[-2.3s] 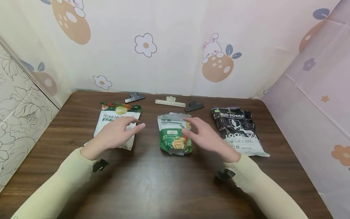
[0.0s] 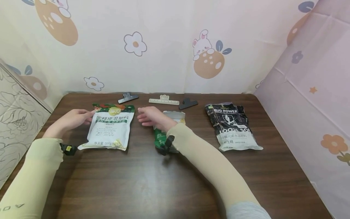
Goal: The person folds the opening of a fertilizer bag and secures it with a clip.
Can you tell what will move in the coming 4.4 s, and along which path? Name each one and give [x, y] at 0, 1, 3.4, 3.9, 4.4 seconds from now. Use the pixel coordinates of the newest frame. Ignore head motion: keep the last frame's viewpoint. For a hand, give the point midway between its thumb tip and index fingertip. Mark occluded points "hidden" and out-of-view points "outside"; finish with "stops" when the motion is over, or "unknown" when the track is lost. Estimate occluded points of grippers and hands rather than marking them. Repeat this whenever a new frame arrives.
white fertilizer bag with colorful top: [110, 127] [109, 128] [102, 122] stops
right hand: [143, 111] [136, 115] [125, 112] [124, 113] [125, 110]

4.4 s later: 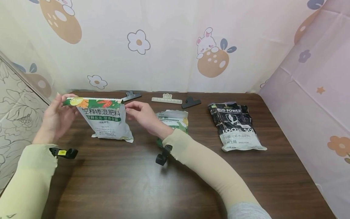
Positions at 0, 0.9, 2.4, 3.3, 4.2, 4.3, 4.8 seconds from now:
right hand: [128, 109] [104, 103] [105, 111] [118, 111] [121, 100] [125, 97] [134, 97]

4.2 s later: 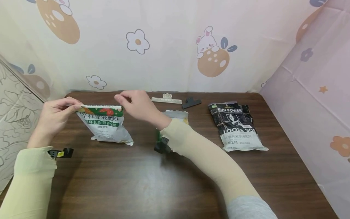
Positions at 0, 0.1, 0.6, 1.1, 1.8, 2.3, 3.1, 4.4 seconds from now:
black bag clip: [133, 97] [133, 97] [133, 97] [131, 96] [131, 96] [134, 96] [132, 104] [133, 105]
right hand: [120, 101] [124, 97] [133, 97] [134, 98] [131, 99] [127, 102] [133, 102] [137, 106]

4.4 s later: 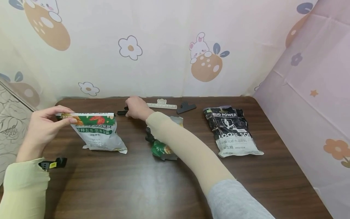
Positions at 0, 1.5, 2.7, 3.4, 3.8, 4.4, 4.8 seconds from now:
black bag clip: [125, 112] [92, 104] [82, 111] [78, 114] [82, 112] [89, 110] [90, 110]
left hand: [77, 116] [79, 115] [72, 103] [69, 101] [71, 103] [73, 105] [73, 105]
right hand: [131, 111] [102, 102] [90, 104] [85, 108] [89, 114] [104, 114] [114, 117]

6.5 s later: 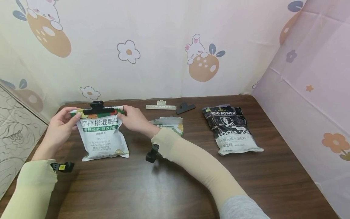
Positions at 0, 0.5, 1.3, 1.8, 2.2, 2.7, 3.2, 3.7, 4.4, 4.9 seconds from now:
white fertilizer bag with colorful top: [102, 134] [102, 140] [105, 144] [105, 144] [105, 144] [101, 142] stops
black bag clip: [98, 109] [102, 114] [110, 120] stops
left hand: [84, 112] [88, 116] [91, 120] [93, 121] [93, 121] [104, 122] [123, 124] [145, 124] [155, 127] [156, 130]
right hand: [121, 114] [124, 119] [129, 124] [127, 124] [127, 129] [142, 128] [169, 119] [183, 119] [190, 119] [187, 126]

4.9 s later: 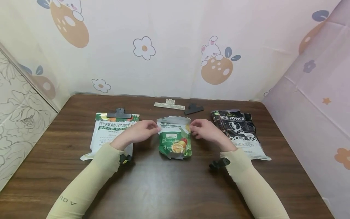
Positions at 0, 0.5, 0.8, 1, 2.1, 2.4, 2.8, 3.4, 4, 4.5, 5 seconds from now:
left hand: [165, 129] [167, 129] [165, 124] [164, 121] [162, 117] [161, 117] [160, 118] [159, 121] [157, 123] [157, 125] [163, 124]
right hand: [195, 127] [195, 126] [196, 126] [197, 122] [199, 121] [202, 124] [203, 126] [202, 126] [200, 121] [180, 124] [176, 127]

